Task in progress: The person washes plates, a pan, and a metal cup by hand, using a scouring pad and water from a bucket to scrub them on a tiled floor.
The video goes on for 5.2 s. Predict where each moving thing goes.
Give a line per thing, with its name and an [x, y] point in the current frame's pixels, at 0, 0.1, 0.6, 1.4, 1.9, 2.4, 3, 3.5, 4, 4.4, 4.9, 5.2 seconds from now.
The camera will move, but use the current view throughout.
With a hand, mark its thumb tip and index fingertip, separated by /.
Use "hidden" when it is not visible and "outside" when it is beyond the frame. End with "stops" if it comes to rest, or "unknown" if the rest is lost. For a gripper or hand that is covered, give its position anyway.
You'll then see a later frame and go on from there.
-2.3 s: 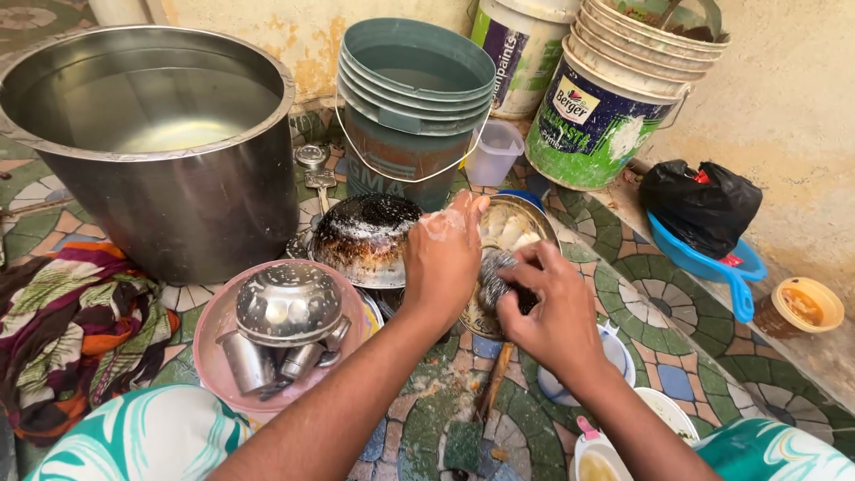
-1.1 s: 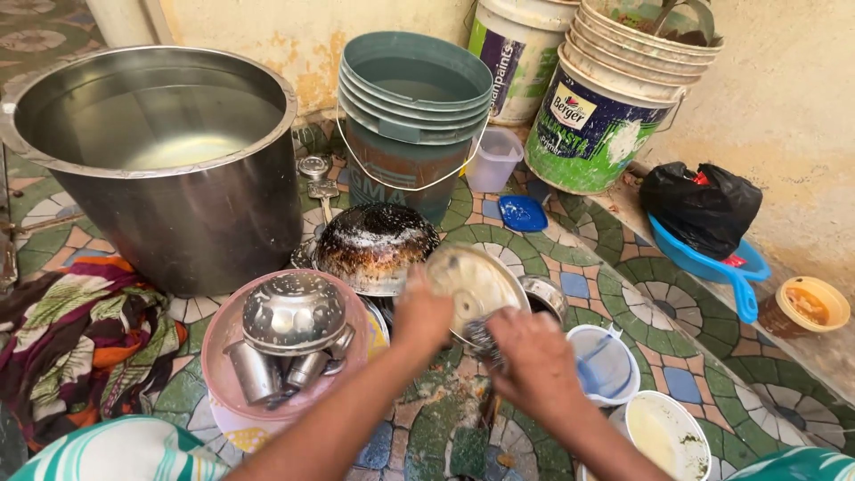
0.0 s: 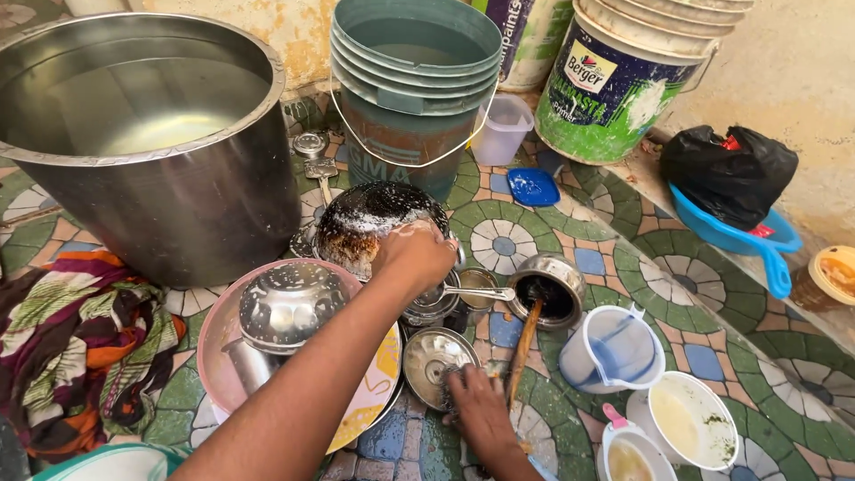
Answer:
steel wool scrubber: [467, 384] [465, 388] hidden hidden hidden hidden [567, 451] stops
tall steel cup: [476, 290] [476, 290] [476, 290] [487, 323] [500, 374] [490, 344] [416, 423] [417, 417] [414, 405] [421, 422] [517, 373] [540, 341]
long wooden masher: [524, 347] [524, 347] [524, 347] [524, 347] [524, 347] [524, 347] [524, 347] [524, 347] [533, 316] [594, 270] [631, 258] [631, 235]
small round steel pot: [546, 291] [546, 291] [546, 291] [546, 291] [546, 291] [546, 291] [546, 291] [546, 291] [530, 291] [513, 295] [515, 304] [515, 304]
left hand: [452, 244]/[438, 244] [456, 249]/[445, 248] [473, 263]/[457, 255] [474, 294]/[466, 279] [454, 390]/[491, 330] [451, 395]/[447, 373] [397, 422]/[390, 411] [399, 428]/[395, 407] [404, 428]/[401, 407] [418, 431]/[415, 409] [482, 386]/[479, 368] [509, 353]/[506, 364]
right hand: [447, 414]/[454, 378] [453, 409]/[474, 378] [509, 377]/[511, 353] [488, 355]/[489, 351] [493, 399]/[501, 398] [486, 405]/[482, 398] [427, 455]/[420, 455] [512, 363]/[541, 346] [527, 374]/[541, 363] [591, 281]/[567, 282] [720, 223]/[632, 249] [694, 225]/[621, 238]

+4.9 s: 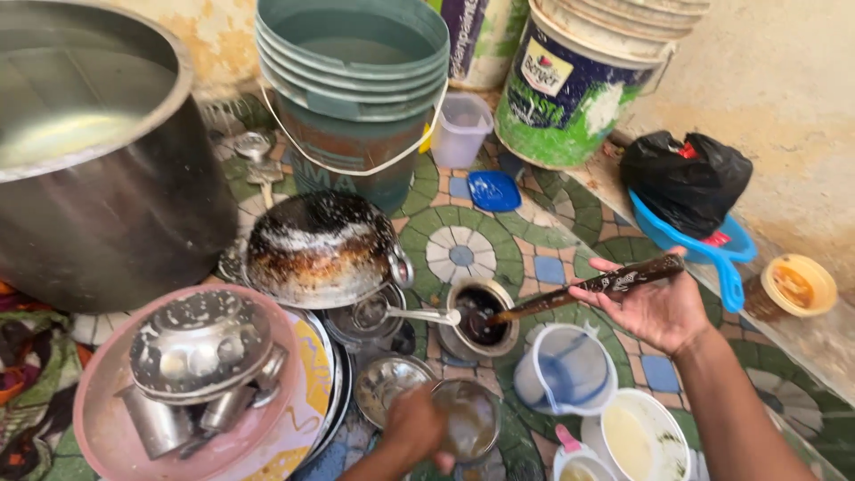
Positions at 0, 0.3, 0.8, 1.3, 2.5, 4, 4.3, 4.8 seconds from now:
tall steel cup: [462, 420] [487, 378] [522, 363] [534, 317] [480, 266] [403, 318] [418, 307] [453, 282]
long wooden masher: [588, 287] [592, 257] [585, 252] [597, 284] [575, 317] stops
green scouring pad: [430, 474] [430, 474] [430, 474] [430, 474] [430, 474] [480, 398] [484, 380] [492, 343]
left hand: [440, 411]/[438, 391] [474, 368]/[470, 380] [494, 359]/[492, 362] [497, 311]/[504, 322] [452, 262]/[434, 253] [376, 276]/[377, 295] [428, 275]/[431, 292] [469, 240]/[424, 228]
right hand: [685, 239]/[595, 265] [658, 242]/[583, 253] [580, 252]/[572, 262] [570, 285]/[554, 295] [485, 319]/[481, 311] [471, 387]/[490, 361] [423, 366]/[425, 280] [430, 327]/[485, 252]

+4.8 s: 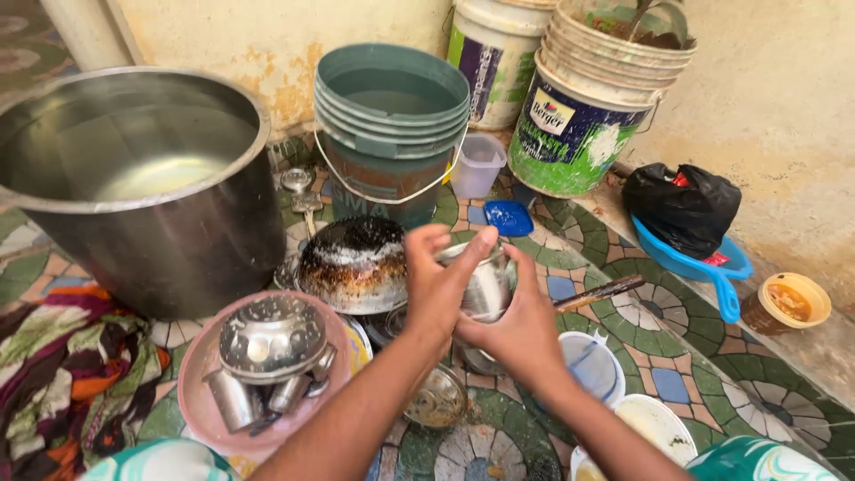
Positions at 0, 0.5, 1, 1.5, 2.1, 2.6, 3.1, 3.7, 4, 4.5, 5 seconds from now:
tall steel cup: [477, 281] [438, 280] [466, 319] [450, 315] [442, 325] [440, 329] [442, 320] [464, 318] [470, 305] [467, 288] [458, 255]
green scouring pad: [510, 328] [515, 282] hidden hidden hidden hidden hidden hidden hidden hidden hidden
left hand: [490, 245]/[453, 239] [447, 287]/[429, 260] [463, 288]/[451, 278] [448, 269]/[446, 282] [444, 269]/[443, 279] [446, 268]/[444, 294] [442, 259]/[442, 287] [469, 258]/[468, 294] [462, 252]/[462, 288] [456, 237]/[457, 266] [451, 209]/[452, 235]
right hand: [459, 317]/[501, 258] [520, 272]/[514, 262] [479, 289]/[461, 293] [449, 304]/[433, 302] [423, 350]/[433, 311] [414, 362]/[417, 321] [423, 355]/[423, 318] [440, 352]/[445, 310] [454, 320]/[444, 296] [446, 300]/[439, 273] [439, 270]/[433, 246]

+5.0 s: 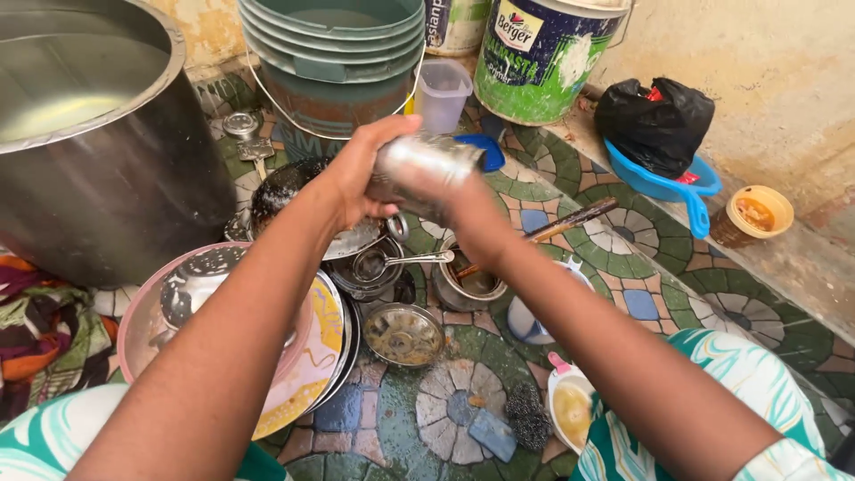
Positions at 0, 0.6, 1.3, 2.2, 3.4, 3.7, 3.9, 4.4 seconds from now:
tall steel cup: [425, 175] [414, 191] [422, 207] [420, 196] [411, 196] [410, 224] [415, 217] [424, 226]
left hand: [411, 120]/[416, 153] [409, 126]/[415, 166] [418, 144]/[425, 176] [396, 131]/[412, 172] [384, 147]/[393, 161] [390, 162]/[409, 197] [397, 169]/[400, 184] [408, 172]/[414, 205]
right hand: [403, 191]/[397, 167] [417, 237]/[399, 199] [433, 183]/[416, 174] [427, 261]/[423, 232] [402, 236]/[400, 202] [436, 267]/[421, 233] [403, 230]/[393, 220] [410, 243]/[405, 225]

